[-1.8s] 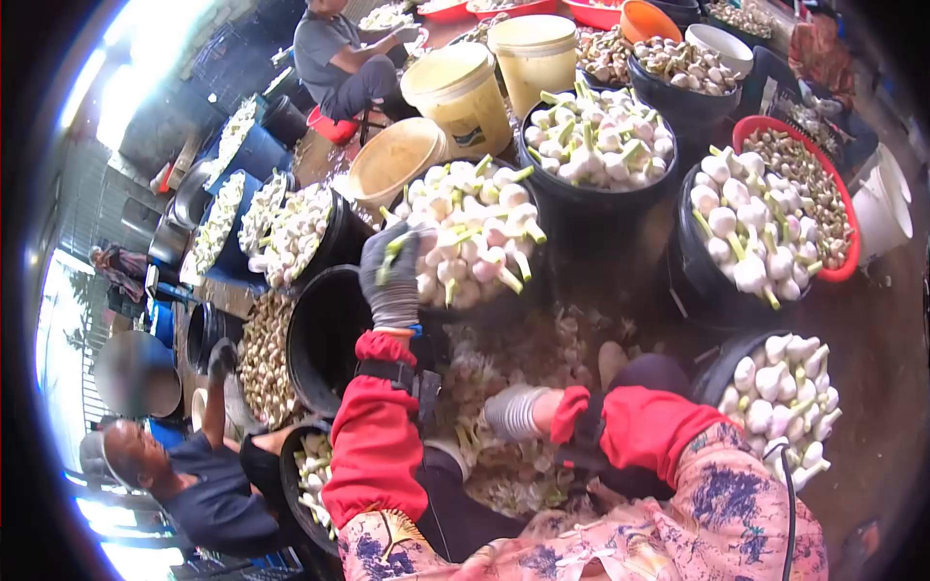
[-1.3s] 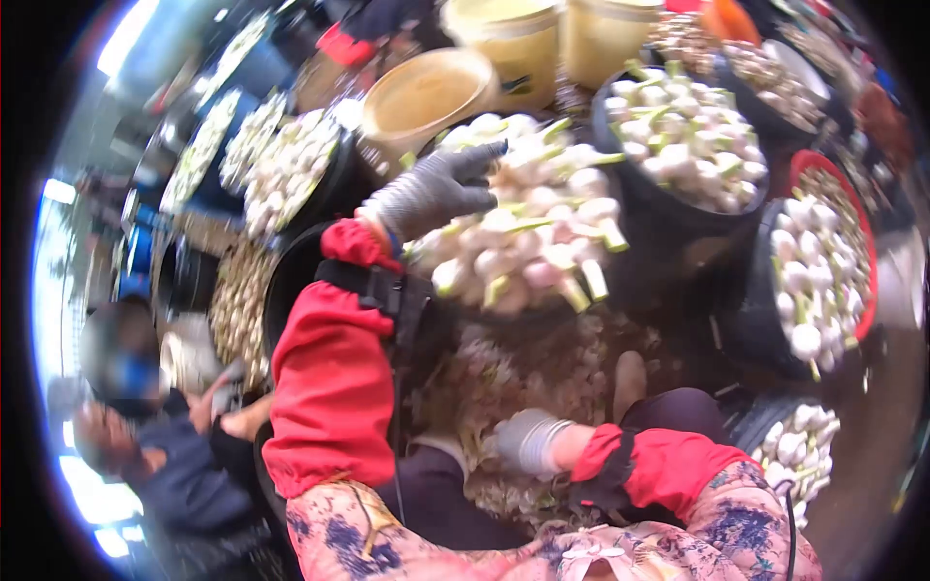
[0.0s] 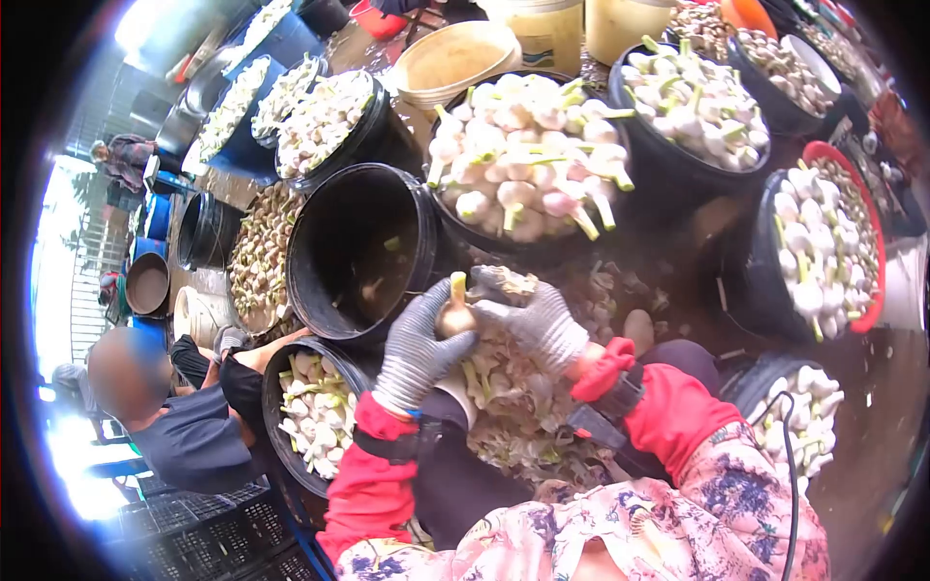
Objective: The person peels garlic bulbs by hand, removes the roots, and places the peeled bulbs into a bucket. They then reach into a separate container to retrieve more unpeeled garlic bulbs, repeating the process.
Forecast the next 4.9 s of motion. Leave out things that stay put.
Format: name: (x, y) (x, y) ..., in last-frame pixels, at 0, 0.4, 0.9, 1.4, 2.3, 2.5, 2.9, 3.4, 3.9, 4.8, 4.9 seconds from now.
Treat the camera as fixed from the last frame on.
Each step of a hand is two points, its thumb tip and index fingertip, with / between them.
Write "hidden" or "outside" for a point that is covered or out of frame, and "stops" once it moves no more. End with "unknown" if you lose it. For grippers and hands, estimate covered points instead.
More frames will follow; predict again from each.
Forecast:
garlic bulb with green stem: (456, 317) (511, 349) (490, 381) (484, 379) (502, 425) (498, 429) (498, 442) (511, 411) (507, 163) hidden hidden
small peeling knife: (507, 280) (547, 303) (544, 347) (523, 370) (520, 393) (543, 376) (603, 364) (523, 368) hidden hidden hidden
left hand: (474, 336)/(453, 283) (501, 349)/(493, 316) (440, 372)/(480, 346) (483, 383)/(468, 356) (522, 434)/(488, 419) (511, 445)/(479, 424) (484, 457)/(475, 418) (513, 434)/(501, 422) (498, 185)/(491, 156) (381, 291)/(382, 288) (381, 294)/(383, 290)
right hand: (482, 308)/(479, 274) (528, 328)/(515, 310) (511, 380)/(504, 363) (498, 397)/(492, 381) (516, 411)/(498, 385) (524, 416)/(506, 382) (569, 391)/(556, 357) (514, 392)/(504, 357) (519, 399)/(519, 382) (499, 334)/(502, 333) (495, 339)/(501, 337)

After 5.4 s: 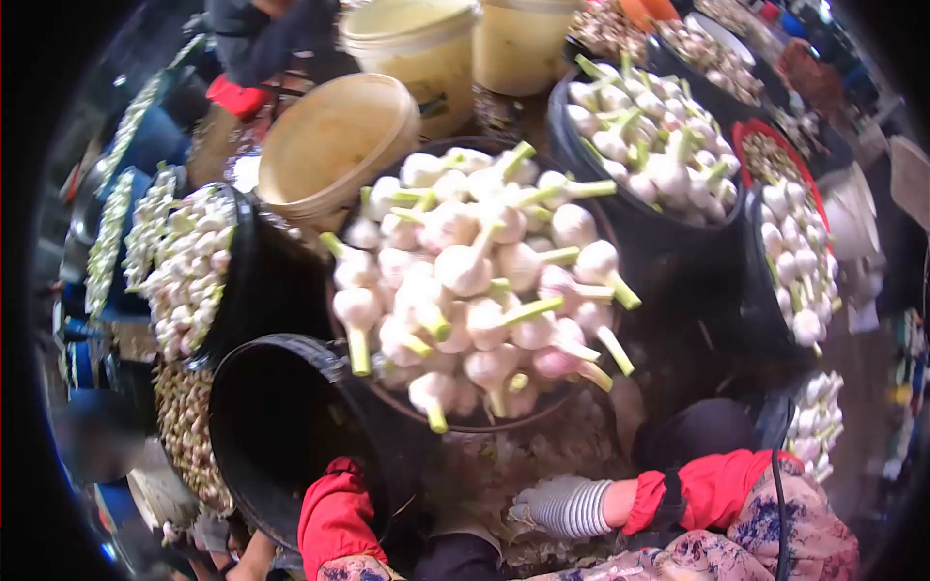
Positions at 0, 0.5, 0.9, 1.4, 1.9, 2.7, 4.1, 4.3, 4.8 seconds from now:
garlic bulb with green stem: hidden (360, 491) (555, 578) (623, 576) outside outside (490, 484) hidden hidden
small peeling knife: hidden hidden (579, 521) (604, 515) (647, 570) (592, 573) (577, 543) (578, 541) (581, 536)
left hand: (363, 461)/(364, 450) (366, 517)/(363, 495) (574, 580)/(540, 566) (628, 570)/(621, 576) outside/(541, 578) outside/(531, 567) (512, 494)/(465, 471) (524, 415)/(462, 370) outside
right hand: (537, 522)/(523, 514) (536, 535)/(527, 522) (562, 563)/(538, 537) (594, 540)/(580, 523) outside outside (583, 574)/(575, 545) (573, 546)/(551, 528) (574, 554)/(582, 518)

